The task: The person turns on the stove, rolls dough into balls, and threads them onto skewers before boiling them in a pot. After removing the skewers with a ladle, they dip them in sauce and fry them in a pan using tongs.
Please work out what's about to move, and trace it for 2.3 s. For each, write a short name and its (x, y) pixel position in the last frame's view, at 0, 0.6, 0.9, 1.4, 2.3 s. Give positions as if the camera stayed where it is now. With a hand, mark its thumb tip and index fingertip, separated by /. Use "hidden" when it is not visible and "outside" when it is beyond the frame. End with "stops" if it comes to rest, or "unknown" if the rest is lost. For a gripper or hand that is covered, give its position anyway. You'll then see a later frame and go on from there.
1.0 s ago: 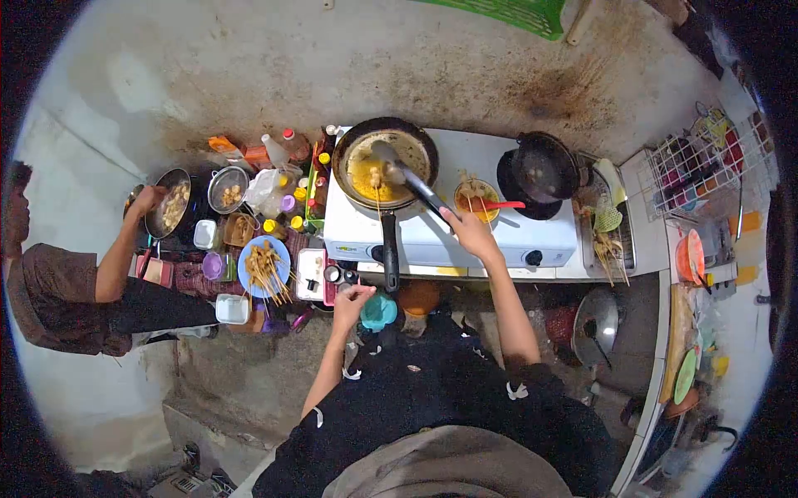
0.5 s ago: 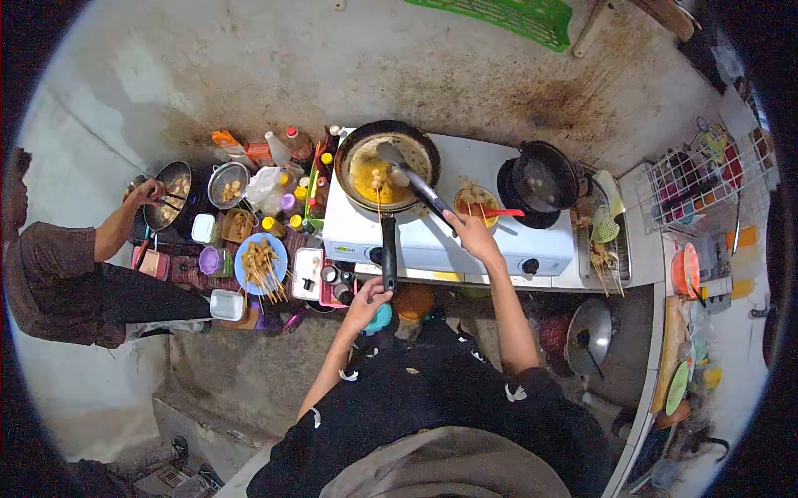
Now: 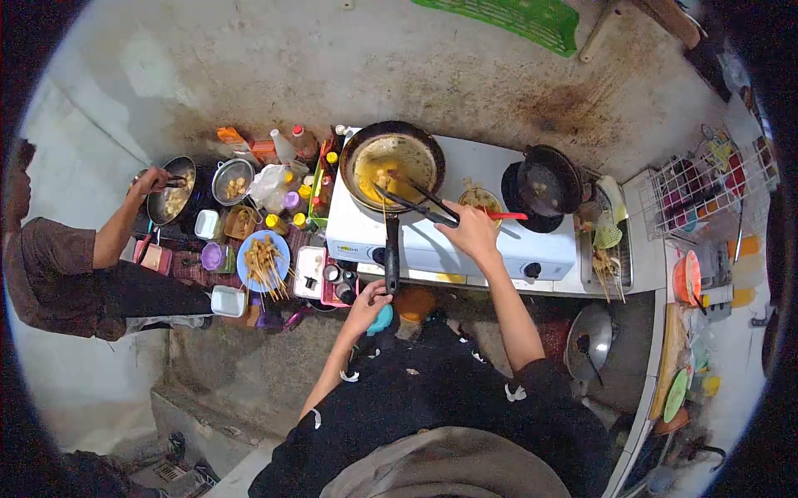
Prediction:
black-handled metal tongs: (421, 200) (413, 182) (415, 187) (431, 190) (425, 177)
right hand: (441, 226)/(447, 204) (434, 208)/(441, 187) (437, 213)/(443, 193) (453, 210)/(461, 201) (450, 208)/(457, 206)

